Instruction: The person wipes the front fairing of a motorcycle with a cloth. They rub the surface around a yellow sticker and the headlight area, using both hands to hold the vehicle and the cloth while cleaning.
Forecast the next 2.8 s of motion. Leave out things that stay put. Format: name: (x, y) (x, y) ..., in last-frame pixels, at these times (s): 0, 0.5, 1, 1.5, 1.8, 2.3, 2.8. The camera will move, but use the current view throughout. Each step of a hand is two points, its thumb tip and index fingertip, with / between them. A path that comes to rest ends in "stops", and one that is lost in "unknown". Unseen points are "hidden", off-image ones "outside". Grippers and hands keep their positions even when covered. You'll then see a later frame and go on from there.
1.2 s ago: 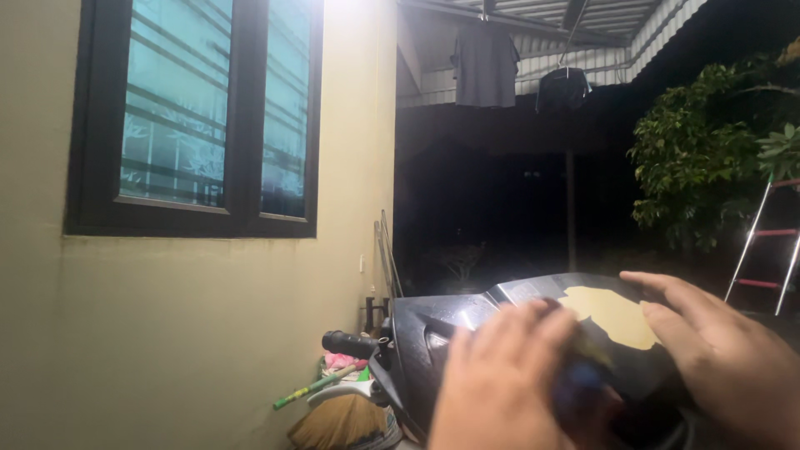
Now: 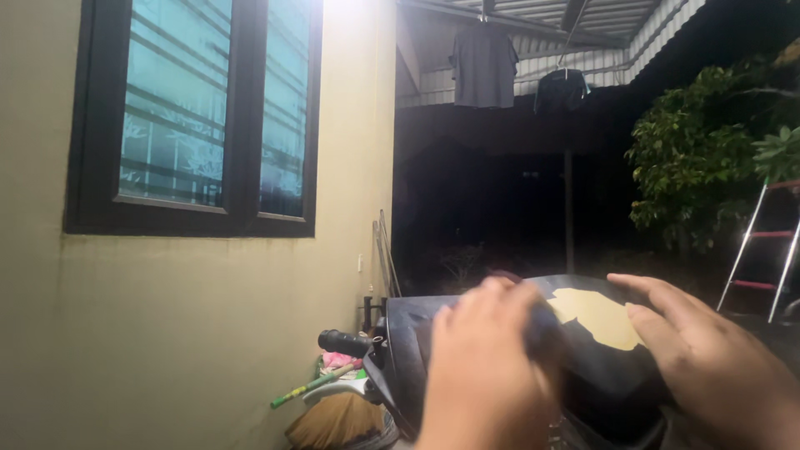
dark blue patterned cloth: (540, 328) (458, 358) (450, 385) (468, 388) (418, 301) (422, 318) outside
left hand: (555, 350)/(550, 305) (485, 378)/(454, 328) (479, 405)/(435, 345) (496, 409)/(458, 343) (434, 307)/(413, 287) (438, 320)/(422, 297) (746, 134)/outside
right hand: (643, 315)/(615, 287) (647, 313)/(616, 283) (636, 311)/(611, 283) (639, 312)/(607, 284) (640, 313)/(606, 287) (637, 312)/(606, 286) outside

